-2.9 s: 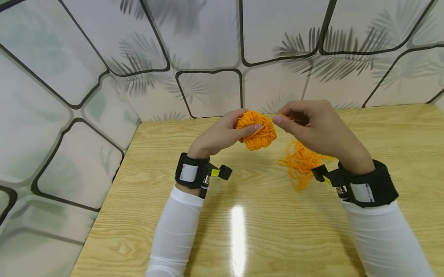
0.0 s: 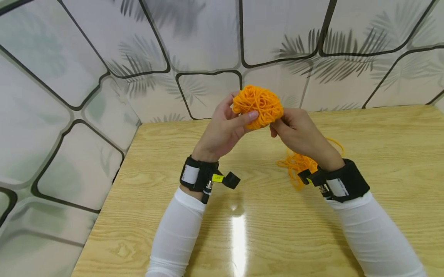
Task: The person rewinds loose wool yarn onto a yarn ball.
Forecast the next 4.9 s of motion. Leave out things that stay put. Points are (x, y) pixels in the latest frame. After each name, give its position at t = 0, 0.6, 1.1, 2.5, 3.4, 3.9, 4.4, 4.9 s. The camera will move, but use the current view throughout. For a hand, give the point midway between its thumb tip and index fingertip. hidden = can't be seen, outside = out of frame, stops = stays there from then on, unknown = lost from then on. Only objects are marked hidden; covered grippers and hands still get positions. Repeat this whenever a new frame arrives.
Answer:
orange yarn ball: (257, 107) (250, 108) (271, 134) (269, 127) (240, 99) (238, 98) (255, 106) (277, 127)
loose orange yarn: (301, 165) (294, 166) (298, 155) (285, 169) (281, 176) (279, 177) (284, 174) (290, 172)
left hand: (254, 105) (248, 106) (269, 127) (268, 122) (241, 94) (235, 94) (251, 104) (274, 121)
right hand: (267, 122) (265, 140) (281, 115) (283, 120) (250, 139) (249, 146) (268, 130) (299, 100)

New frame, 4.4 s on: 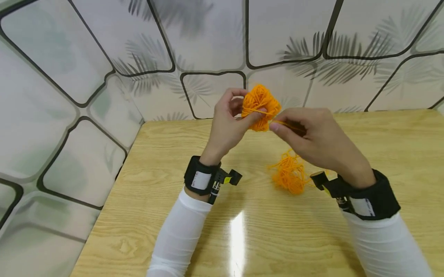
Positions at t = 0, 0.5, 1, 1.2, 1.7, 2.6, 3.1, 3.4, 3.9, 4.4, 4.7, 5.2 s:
orange yarn ball: (261, 107) (282, 128) (284, 134) (288, 136) (274, 105) (275, 121) (258, 92) (255, 104) (278, 155) (250, 98) (256, 116) (270, 127)
left hand: (257, 104) (280, 122) (285, 125) (288, 126) (270, 103) (274, 118) (258, 99) (254, 96) (278, 143) (244, 97) (258, 115) (270, 120)
right hand: (273, 131) (305, 101) (304, 100) (304, 98) (276, 118) (290, 111) (271, 123) (267, 130) (283, 118) (266, 128) (273, 126) (284, 116)

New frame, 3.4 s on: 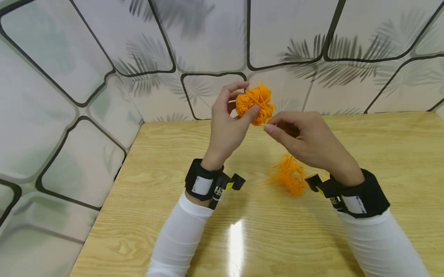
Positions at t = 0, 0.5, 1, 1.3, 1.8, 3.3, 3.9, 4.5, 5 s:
orange yarn ball: (255, 105) (279, 156) (251, 99) (257, 117) (271, 128) (261, 133) (252, 105) (259, 144) (266, 145)
left hand: (255, 97) (279, 144) (245, 98) (258, 116) (271, 122) (267, 133) (252, 102) (264, 137) (267, 143)
right hand: (267, 131) (284, 119) (266, 129) (273, 127) (284, 118) (274, 136) (262, 143) (275, 135) (277, 128)

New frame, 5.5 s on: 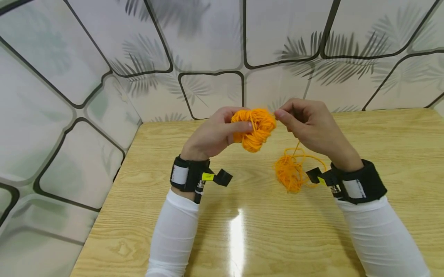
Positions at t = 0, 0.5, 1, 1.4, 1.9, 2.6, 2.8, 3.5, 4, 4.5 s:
orange yarn ball: (254, 129) (250, 118) (252, 108) (256, 110) (257, 106) (256, 122) (268, 130) (251, 100) (258, 121) (262, 122)
left hand: (258, 127) (253, 111) (249, 98) (249, 96) (255, 107) (261, 114) (270, 122) (246, 95) (257, 111) (265, 113)
right hand: (278, 118) (272, 126) (272, 124) (281, 116) (278, 115) unknown

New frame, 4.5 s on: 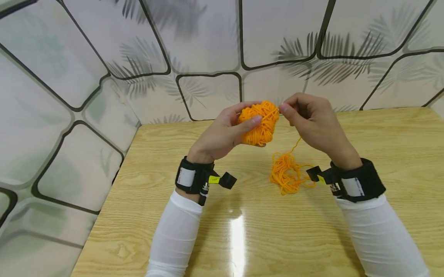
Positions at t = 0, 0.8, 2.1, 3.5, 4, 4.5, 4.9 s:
orange yarn ball: (259, 123) (252, 101) (243, 104) (248, 109) (244, 111) (244, 106) (242, 103)
left hand: (261, 114) (252, 100) (239, 101) (246, 106) (246, 108) (243, 108) (236, 95)
right hand: (281, 112) (257, 130) (257, 136) (267, 125) (267, 125) (265, 127) (263, 129)

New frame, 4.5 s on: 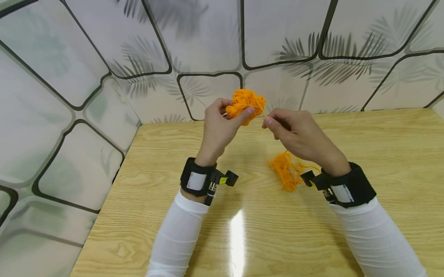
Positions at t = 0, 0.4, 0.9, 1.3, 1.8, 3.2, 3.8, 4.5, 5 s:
orange yarn ball: (246, 106) (243, 102) (256, 127) (254, 111) (237, 101) (252, 109) (253, 110) (243, 107) (248, 108)
left hand: (244, 107) (238, 95) (254, 116) (256, 103) (239, 104) (246, 100) (254, 107) (244, 104) (248, 102)

